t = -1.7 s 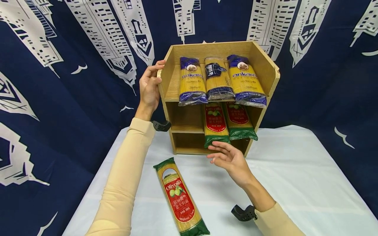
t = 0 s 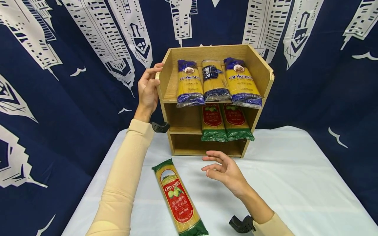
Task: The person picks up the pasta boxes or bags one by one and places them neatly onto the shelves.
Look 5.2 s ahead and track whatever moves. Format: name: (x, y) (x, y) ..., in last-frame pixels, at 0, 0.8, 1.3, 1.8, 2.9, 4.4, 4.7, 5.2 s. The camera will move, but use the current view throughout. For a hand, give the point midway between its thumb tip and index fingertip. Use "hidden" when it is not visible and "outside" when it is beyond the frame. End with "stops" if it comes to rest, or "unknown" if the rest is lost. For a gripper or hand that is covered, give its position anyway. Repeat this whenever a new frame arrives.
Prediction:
green and red Olivoila spaghetti bag: (178, 199) (178, 199) (177, 198) (177, 198) (178, 198) (187, 195) (189, 190) (192, 174)
right hand: (210, 162) (197, 194) (187, 209) (186, 213) (189, 215) (196, 214) (197, 209) (200, 191)

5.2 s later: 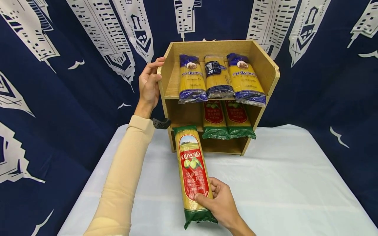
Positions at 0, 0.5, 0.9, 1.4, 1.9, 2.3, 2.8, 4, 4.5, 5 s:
green and red Olivoila spaghetti bag: (193, 172) (191, 153) (190, 140) (189, 133) (188, 133) (188, 134) (188, 133) (190, 125) (190, 120) (191, 116)
right hand: (200, 189) (197, 167) (195, 154) (194, 146) (199, 153) (195, 164) (194, 164) (187, 164) (187, 150) (188, 141)

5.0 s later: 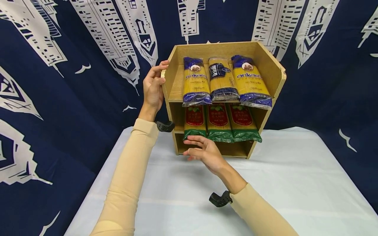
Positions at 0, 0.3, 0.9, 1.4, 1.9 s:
right hand: (192, 143) (191, 140) (192, 145) (199, 154) (219, 159)

